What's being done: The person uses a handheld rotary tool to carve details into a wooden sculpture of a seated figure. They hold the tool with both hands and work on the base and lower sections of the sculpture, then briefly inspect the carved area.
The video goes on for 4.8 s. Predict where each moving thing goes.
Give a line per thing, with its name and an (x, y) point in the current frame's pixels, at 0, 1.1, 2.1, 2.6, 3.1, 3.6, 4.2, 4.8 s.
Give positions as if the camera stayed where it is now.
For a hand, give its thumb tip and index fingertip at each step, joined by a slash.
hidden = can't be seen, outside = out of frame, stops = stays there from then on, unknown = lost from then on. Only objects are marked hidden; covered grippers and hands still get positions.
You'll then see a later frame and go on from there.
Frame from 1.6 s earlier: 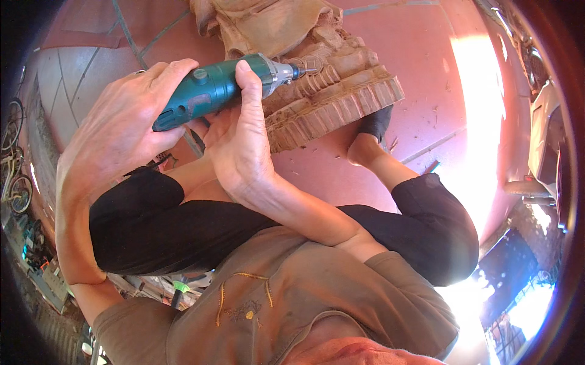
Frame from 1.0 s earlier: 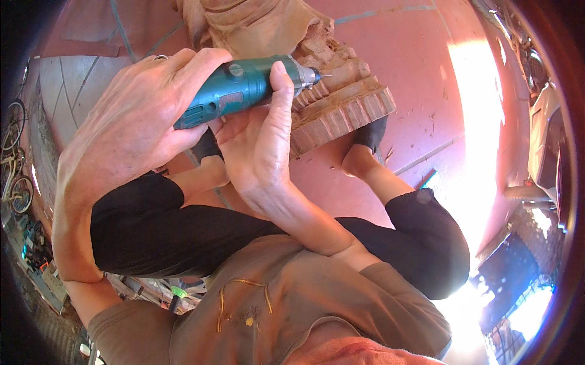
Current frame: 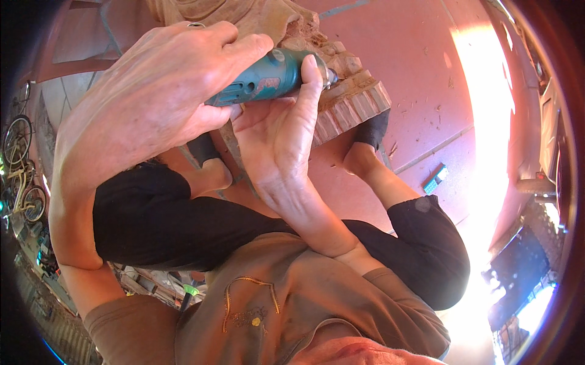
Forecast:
teal rotary carving tool: (270, 77) (246, 96) (236, 104) (230, 103) (254, 92) (267, 88) (268, 90) (251, 99)
left hand: (208, 104)/(254, 44) (187, 126)/(229, 61) (188, 141)/(219, 76) (175, 135)/(217, 70) (192, 120)/(248, 50) (207, 117)/(261, 49) (210, 116)/(264, 51) (197, 126)/(247, 60)
right hand: (319, 63)/(272, 55) (294, 74)/(247, 67) (279, 83)/(236, 80) (279, 81)/(225, 79) (310, 77)/(254, 64) (324, 73)/(271, 60) (326, 76)/(273, 61) (307, 83)/(254, 72)

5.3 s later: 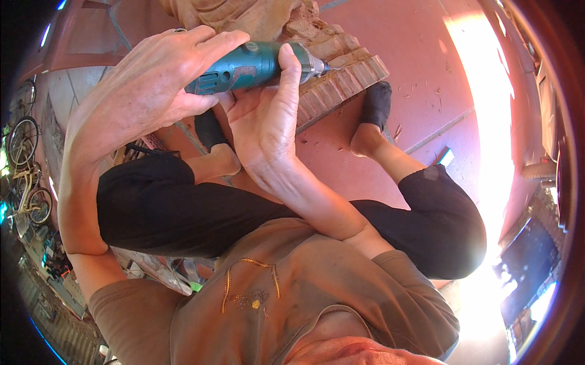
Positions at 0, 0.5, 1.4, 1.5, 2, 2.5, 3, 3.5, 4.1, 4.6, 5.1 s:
teal rotary carving tool: (250, 68) (248, 75) (262, 125) (263, 121) (289, 111) (298, 108) (293, 106) (292, 104) (288, 96) (294, 102) (298, 107)
left hand: (198, 92)/(245, 36) (203, 98)/(231, 51) (240, 175)/(232, 117) (243, 169)/(236, 114) (270, 157)/(265, 102) (280, 152)/(274, 97) (272, 148)/(272, 95) (273, 146)/(270, 93) (272, 141)/(264, 90) (275, 146)/(271, 94) (280, 151)/(274, 98)

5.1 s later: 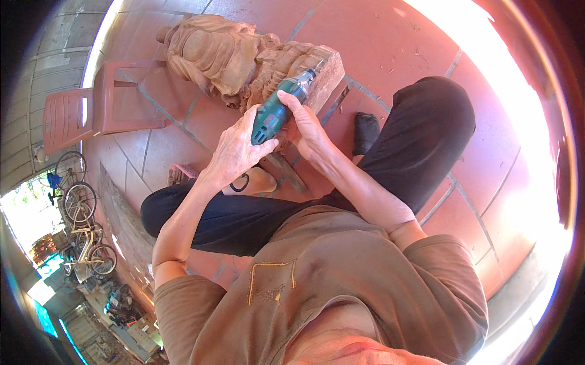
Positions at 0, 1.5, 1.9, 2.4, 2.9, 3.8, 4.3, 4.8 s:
right hand: (281, 92)/(275, 100) (276, 100)/(270, 108) (277, 100)/(271, 109) (274, 98)/(268, 109) stops

